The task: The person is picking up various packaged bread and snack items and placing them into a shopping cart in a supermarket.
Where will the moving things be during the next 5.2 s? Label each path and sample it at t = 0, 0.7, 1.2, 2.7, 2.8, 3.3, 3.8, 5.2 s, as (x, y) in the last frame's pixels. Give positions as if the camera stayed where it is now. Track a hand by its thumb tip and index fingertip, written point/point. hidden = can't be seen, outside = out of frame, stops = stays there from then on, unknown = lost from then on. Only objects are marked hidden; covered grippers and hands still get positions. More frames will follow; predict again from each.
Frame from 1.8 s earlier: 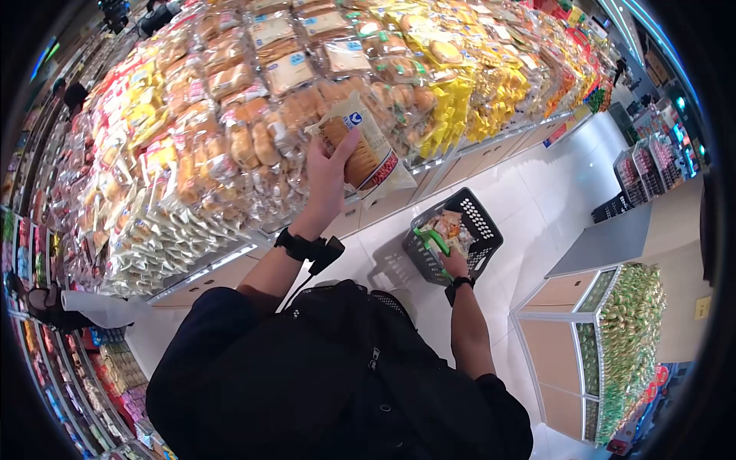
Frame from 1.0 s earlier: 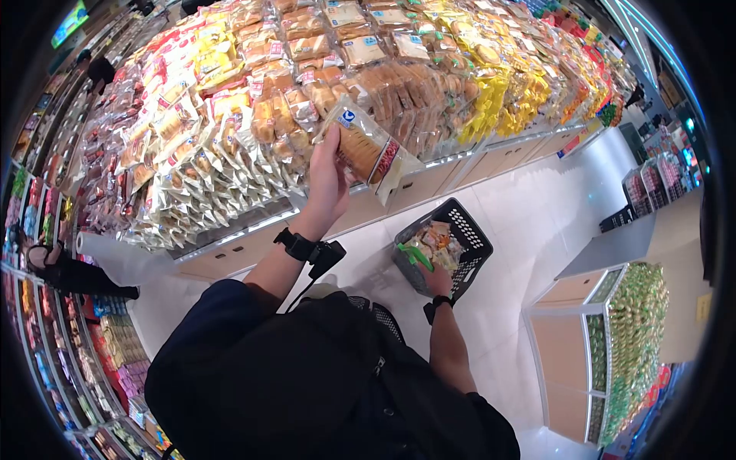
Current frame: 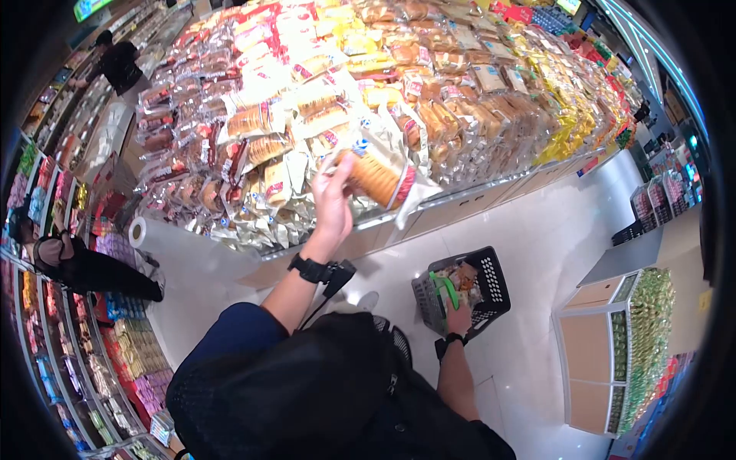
black shopping cart with green handle: (463, 290) (444, 305) (439, 299) (455, 301) (456, 299) (469, 295) (480, 287) (553, 236)
ridged bread in cream wrapper with red band: (377, 176) (289, 75) (311, 77) (315, 65) (315, 65) (315, 65) hidden hidden
left hand: (347, 154)/(348, 146) (268, 77)/(249, 68) (301, 77)/(285, 57) (241, 106)/(257, 79) (245, 108)/(262, 80) (302, 78)/(296, 66) (448, 300)/(459, 288) (540, 238)/(532, 238)
right hand: (449, 296)/(460, 302) (419, 318)/(431, 319) (419, 313)/(432, 315) (433, 313)/(442, 318) (434, 310)/(443, 316) (441, 307)/(452, 308) (454, 313)/(461, 313) (537, 249)/(534, 253)

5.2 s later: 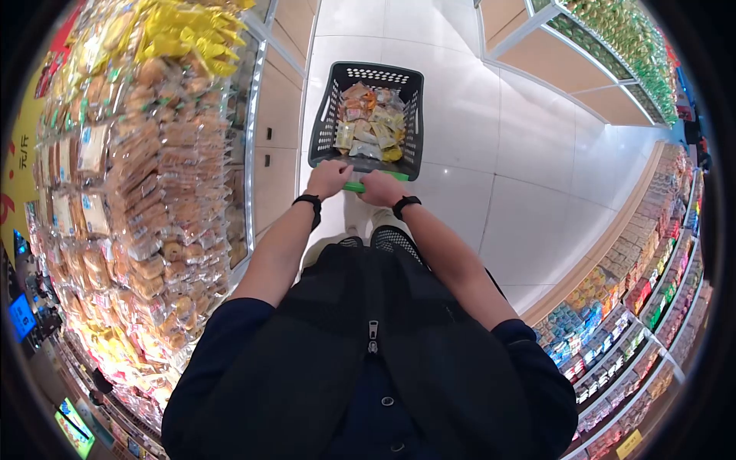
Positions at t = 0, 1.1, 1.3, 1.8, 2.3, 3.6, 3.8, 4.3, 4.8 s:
black shopping cart with green handle: (369, 121) (385, 34) (386, 20) outside outside outside outside outside outside
left hand: (351, 165)/(345, 171) (378, 7)/(371, 17) outside outside outside outside outside outside outside
right hand: (362, 189)/(367, 188) (379, 26)/(391, 31) outside/(395, 6) outside outside outside outside outside outside

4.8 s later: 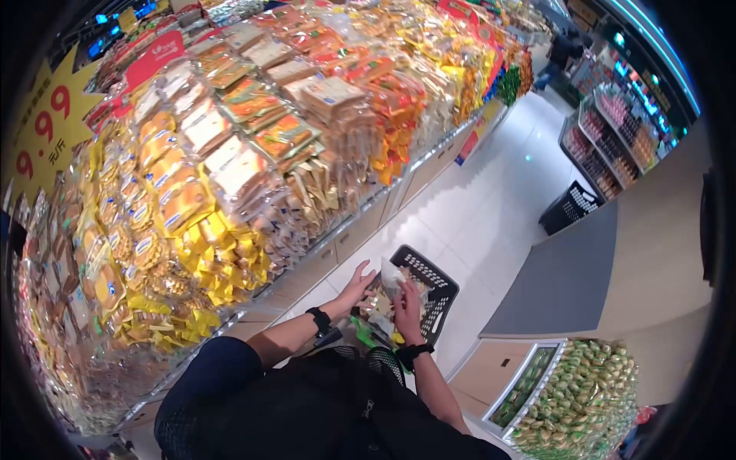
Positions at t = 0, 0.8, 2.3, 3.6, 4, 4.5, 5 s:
black shopping cart with green handle: (412, 299) (412, 299) (358, 365) (292, 414) (282, 427) (276, 433) (273, 437)
ridged bread in cream wrapper with red band: (391, 279) (328, 330) (152, 414) hidden hidden hidden hidden
left hand: (375, 269)/(368, 261) (308, 322)/(313, 318) (140, 405)/(145, 397) unknown
right hand: (397, 294)/(399, 280) (346, 353)/(353, 346) (273, 428)/(282, 426) outside outside outside outside

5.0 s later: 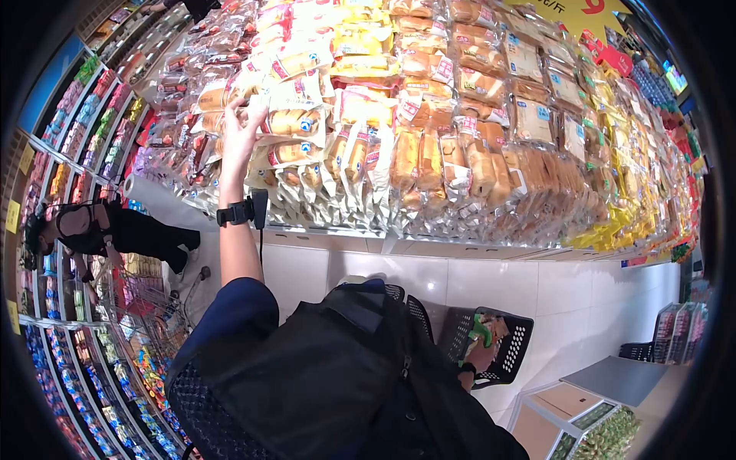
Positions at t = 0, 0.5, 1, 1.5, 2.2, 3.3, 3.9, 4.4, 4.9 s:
ridged bread in cream wrapper with red band: (287, 122) (294, 111) (303, 114) hidden hidden hidden hidden hidden hidden
bun in clear wrapper with red and white label: hidden hidden hidden hidden hidden (509, 319) (495, 315) (523, 333) (551, 341)
left hand: (264, 105)/(246, 99) (285, 118)/(276, 102) (289, 113)/(289, 101) (442, 166)/(442, 162) (517, 330)/(513, 329) (507, 326)/(505, 323) (501, 318)/(497, 315) (524, 331)/(522, 330) (544, 343)/(545, 343)
right hand: (484, 335)/(489, 339) (484, 333)/(493, 335) (485, 334)/(493, 336) (484, 327)/(494, 328) (503, 331)/(503, 335) (516, 354)/(515, 355) (513, 357)/(514, 357) (520, 360)/(518, 361) (513, 358)/(505, 359)

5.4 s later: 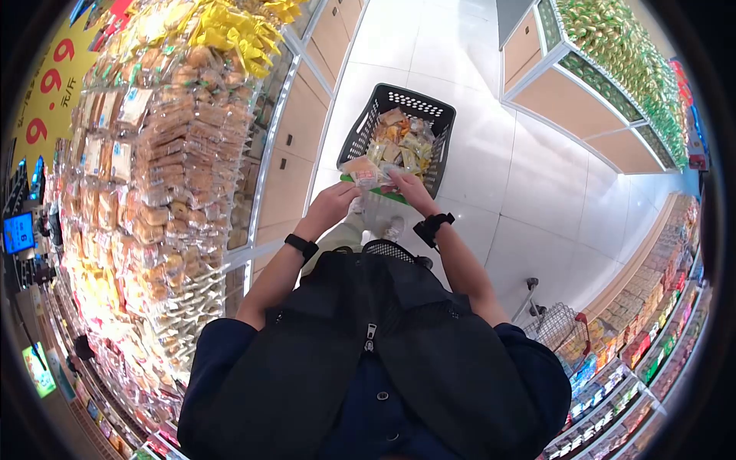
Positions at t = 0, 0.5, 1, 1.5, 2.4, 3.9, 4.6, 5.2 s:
black shopping cart with green handle: (399, 141) (395, 149) (309, 201) (329, 182) (369, 181) (319, 244) (347, 193) (335, 184)
bun in clear wrapper with red and white label: (363, 172) (345, 174) (258, 205) (223, 227) (188, 344) (132, 349) (127, 300) (118, 279)
left hand: (350, 195)/(358, 190) (337, 213)/(340, 200) (251, 218)/(255, 202) (224, 248)/(215, 223) (192, 350)/(179, 352) (136, 358)/(124, 353) (126, 305)/(120, 305) (117, 285)/(119, 278)
right hand: (392, 169)/(383, 183) (370, 182)/(369, 190) (280, 229)/(283, 230) (329, 204)/(333, 200) (338, 197)/(340, 185) (307, 259)/(315, 251) (318, 211)/(328, 203) (314, 201)/(324, 196)

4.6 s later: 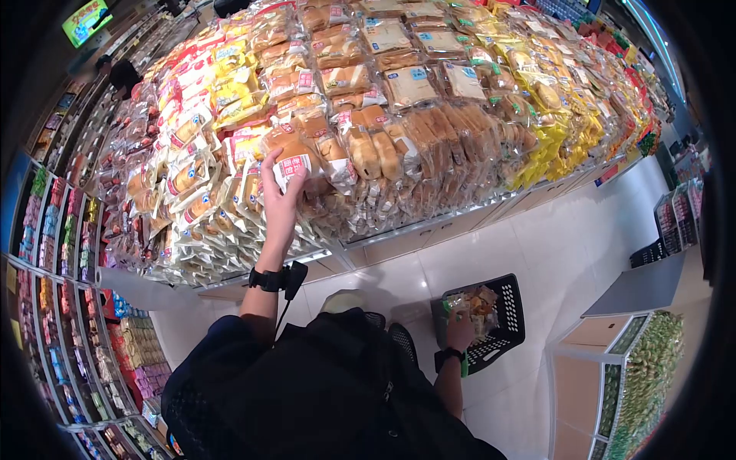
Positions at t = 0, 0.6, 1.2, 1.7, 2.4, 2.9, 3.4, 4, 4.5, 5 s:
black shopping cart with green handle: (480, 321) (479, 307) (486, 312) (492, 313) (504, 325) (509, 327) (513, 322) (525, 314) (528, 297) (540, 289)
bun in clear wrapper with red and white label: (290, 158) (309, 134) (312, 137) (313, 130) (312, 133) (318, 125) (321, 137) (321, 137) (316, 123) (385, 98)
left hand: (301, 166)/(282, 149) (316, 140)/(321, 138) (308, 150)/(304, 138) (303, 140)/(298, 126) (304, 149)/(304, 131) (332, 149)/(333, 125) (438, 182)/(436, 173) (528, 269)/(530, 261) (320, 136)/(322, 105) (388, 113)/(391, 84)
right hand: (453, 309)/(459, 311) (458, 301)/(463, 304) (467, 301)/(473, 304) (475, 299)/(478, 303) (484, 304)/(489, 308) (487, 303)/(490, 305) (486, 342)/(494, 338) (498, 338)/(500, 341) (508, 332)/(511, 337) (526, 326)/(529, 331)

